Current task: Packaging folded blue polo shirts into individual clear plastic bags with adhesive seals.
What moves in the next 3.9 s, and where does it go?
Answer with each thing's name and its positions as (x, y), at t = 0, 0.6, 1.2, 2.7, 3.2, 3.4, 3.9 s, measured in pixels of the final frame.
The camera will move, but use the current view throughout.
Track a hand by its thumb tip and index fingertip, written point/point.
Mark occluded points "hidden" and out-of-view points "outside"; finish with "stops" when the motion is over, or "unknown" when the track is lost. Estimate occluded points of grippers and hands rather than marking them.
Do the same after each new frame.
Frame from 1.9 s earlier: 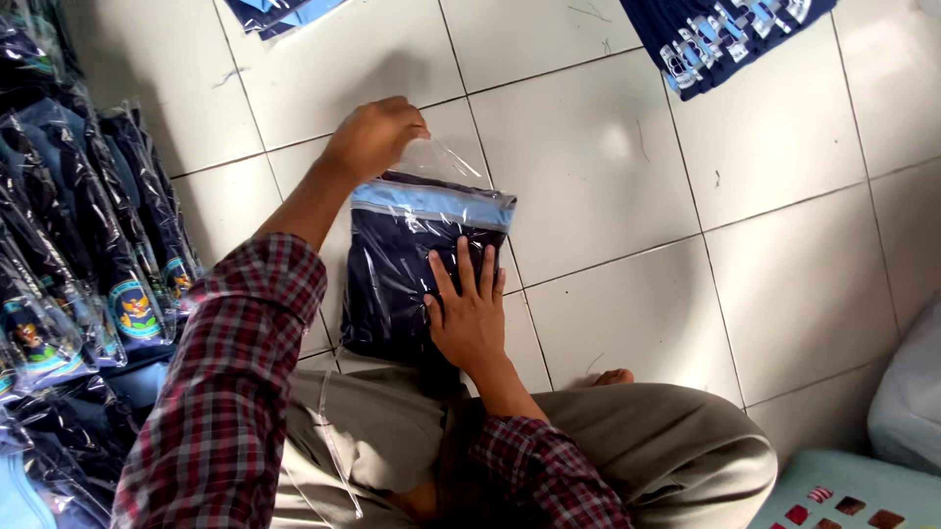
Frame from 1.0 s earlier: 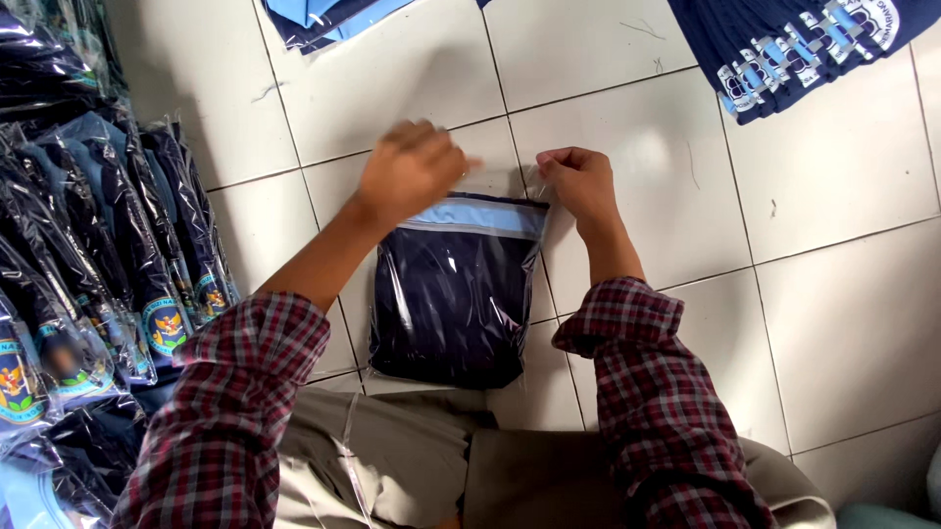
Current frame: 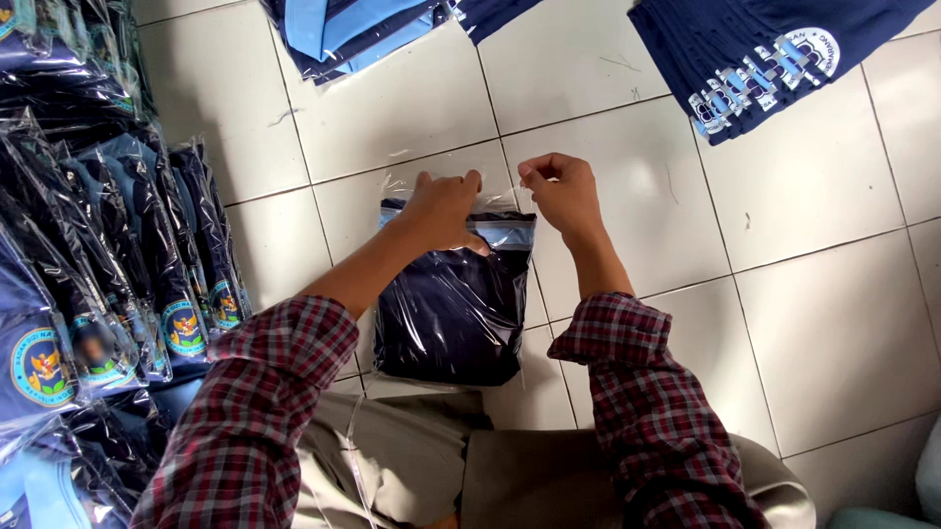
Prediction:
navy polo shirt in clear plastic bag: (453, 294) (405, 310) (440, 302) (431, 311) (429, 295) (427, 294) (426, 282)
left hand: (487, 253)/(474, 200) (440, 308)/(435, 309) (449, 353)/(458, 309) (452, 265)/(420, 231) (462, 250)/(408, 217) (461, 242)/(403, 213) (473, 242)/(458, 207)
right hand: (523, 171)/(520, 170) (494, 284)/(485, 277) (459, 412)/(455, 409) (451, 427)/(447, 426) (445, 427)/(438, 425) (446, 426)/(439, 422) (437, 422)/(429, 418)

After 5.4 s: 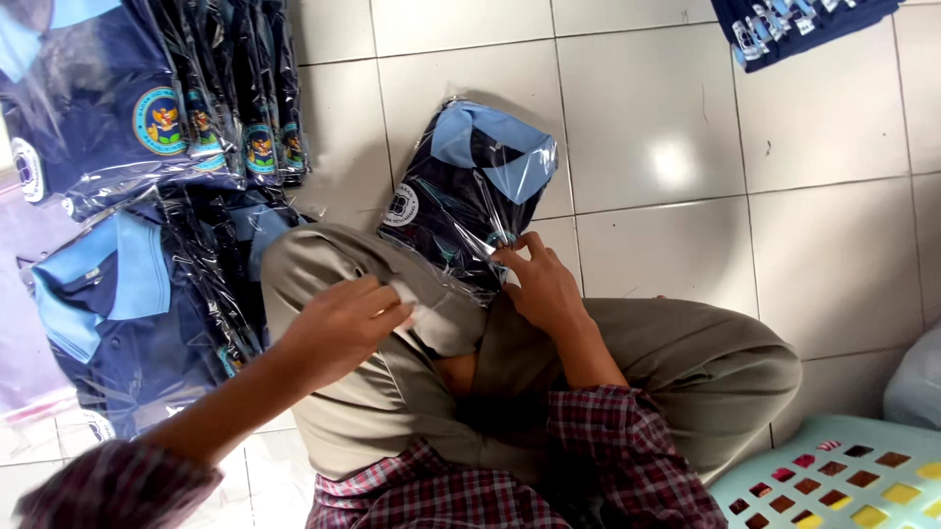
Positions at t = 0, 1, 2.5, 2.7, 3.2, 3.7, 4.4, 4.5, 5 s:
navy polo shirt in clear plastic bag: (470, 195) (500, 196) (517, 176) (520, 176) (520, 173) (525, 160) (520, 176) stops
left hand: (394, 322)/(399, 318) (442, 217)/(415, 135) (479, 62)/(478, 50) (482, 62)/(481, 50) (479, 60)/(477, 57) (482, 62)/(481, 53) (461, 121)/(461, 122) (461, 127)/(461, 127) (525, 161)/(533, 122)
right hand: (509, 288)/(495, 257) (589, 160)/(581, 147) (598, 101)/(611, 105) (606, 100)/(604, 103) (620, 86)/(623, 73) (625, 79)/(629, 65) (604, 148)/(606, 145) (603, 160)/(597, 156) (535, 161)/(545, 124)

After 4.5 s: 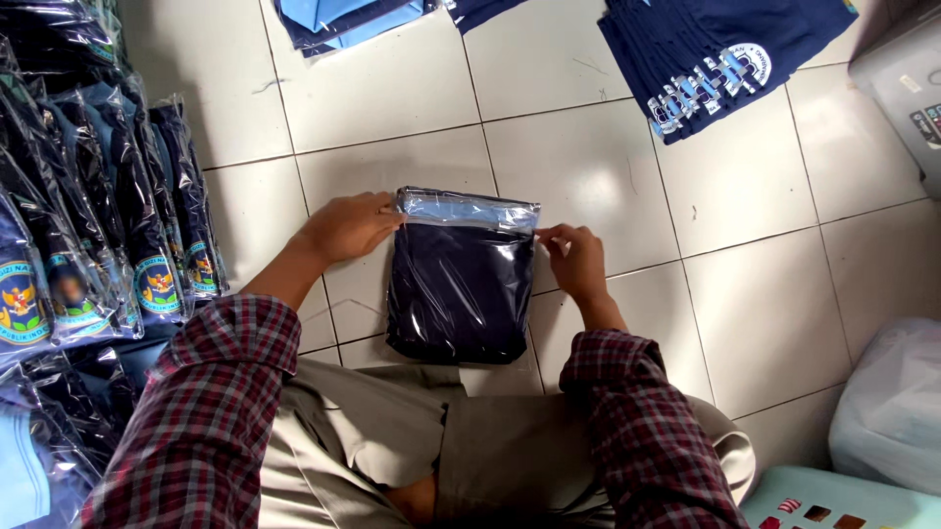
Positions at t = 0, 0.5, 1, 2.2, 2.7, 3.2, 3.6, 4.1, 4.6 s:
navy polo shirt in clear plastic bag: (462, 276) (463, 275) (462, 288) (460, 306) (462, 333) (16, 501) outside outside outside
left hand: (397, 225)/(396, 223) (467, 253)/(472, 212) (461, 222)/(445, 179) (482, 256)/(484, 233) outside outside outside outside outside
right hand: (545, 240)/(539, 238) (478, 251)/(483, 212) (522, 239)/(568, 216) (495, 356)/(466, 343) (415, 287)/(377, 288) (202, 374)/(164, 389) outside/(136, 470) outside outside

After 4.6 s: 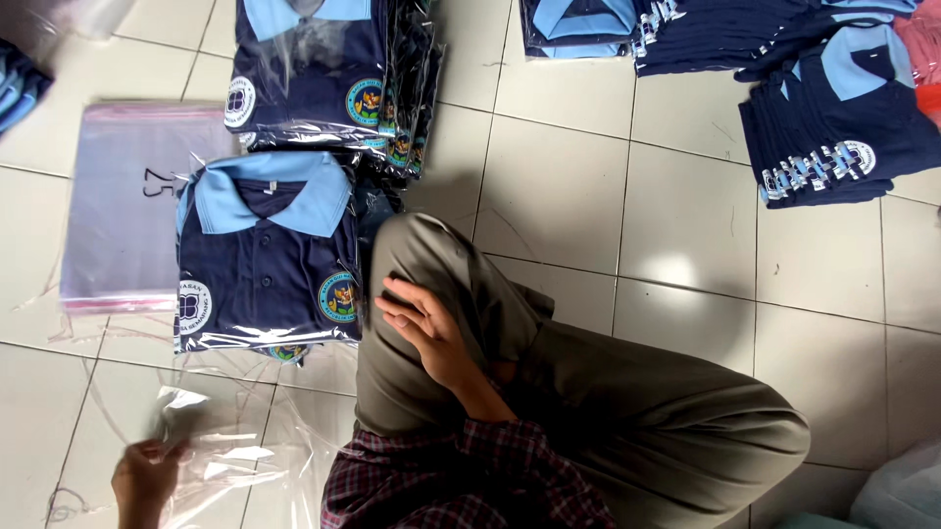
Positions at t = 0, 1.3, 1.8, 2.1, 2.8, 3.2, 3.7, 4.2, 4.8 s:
empty clear plastic bag: (243, 456) (501, 222) (521, 279) (526, 274) (569, 254) (578, 271) (622, 297) (663, 319) (660, 326)
left hand: (190, 438)/(161, 439) (451, 141)/(439, 128) (447, 185)/(434, 183) (421, 194)/(419, 191) (633, 304)/(638, 286) (638, 300)/(646, 294) (591, 285)/(564, 267) (578, 296)/(580, 287) (608, 300)/(606, 296)
right hand: (397, 320)/(392, 290) (634, 264)/(623, 257) (637, 293)/(631, 272) (654, 276)/(649, 277) (628, 295)/(637, 291) (675, 289)/(682, 279) (715, 284)/(661, 270) (720, 304)/(694, 283) (710, 310)/(700, 296)

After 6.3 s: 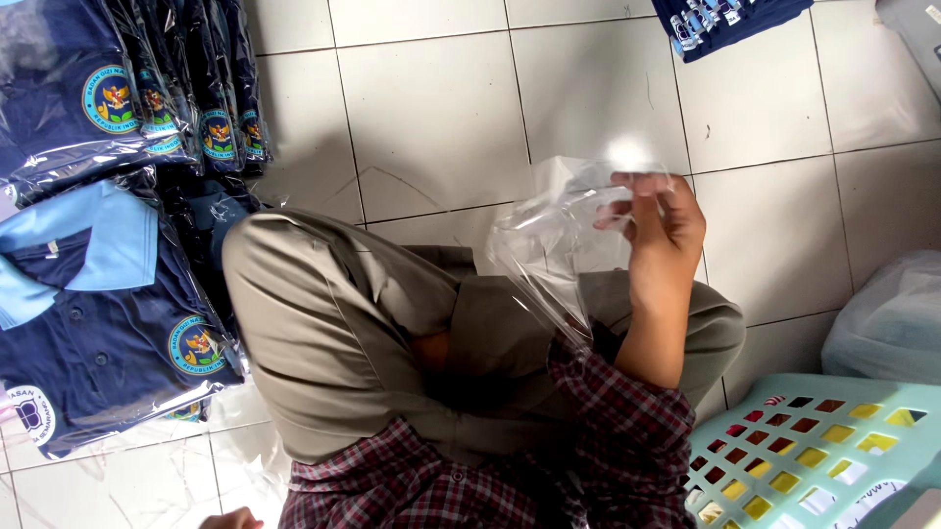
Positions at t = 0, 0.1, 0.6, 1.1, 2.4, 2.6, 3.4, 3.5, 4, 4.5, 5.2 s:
empty clear plastic bag: (566, 242) (552, 248) (545, 237) (499, 248) (478, 167) (492, 172) (486, 211) (489, 214) (507, 209) (490, 226) (527, 167)
right hand: (646, 185)/(631, 187) (621, 174)/(612, 174) (590, 161)/(573, 147) (530, 194)/(522, 165) (623, 167)/(618, 136) (630, 141)/(606, 137) (644, 150)/(616, 170) (649, 149)/(618, 168) (654, 137)/(640, 133) (640, 133)/(626, 137) (609, 198)/(625, 205)

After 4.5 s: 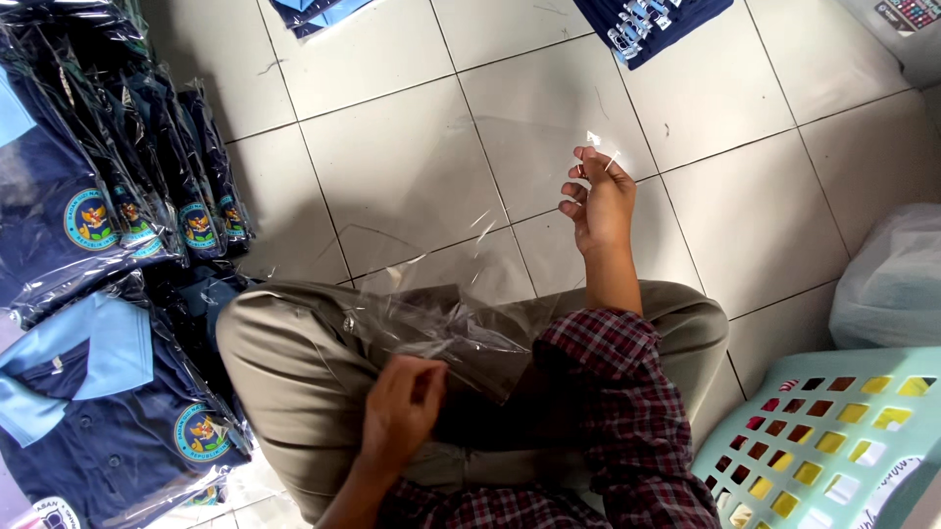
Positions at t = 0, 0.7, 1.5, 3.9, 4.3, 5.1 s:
empty clear plastic bag: (470, 257) (493, 197) (492, 221) (468, 208) stops
folded navy polo shirt with light blue collar: hidden hidden hidden outside (749, 92) (646, 419)
left hand: (441, 366)/(436, 371) (405, 212)/(408, 207) (395, 226)/(401, 224) (494, 304)/(492, 307) (525, 320)/(516, 260) (575, 336)/(568, 284)
right hand: (588, 150)/(577, 156) (568, 218)/(585, 221) (516, 279)/(527, 281) outside (815, 69)/(800, 51) (689, 462)/(732, 441)

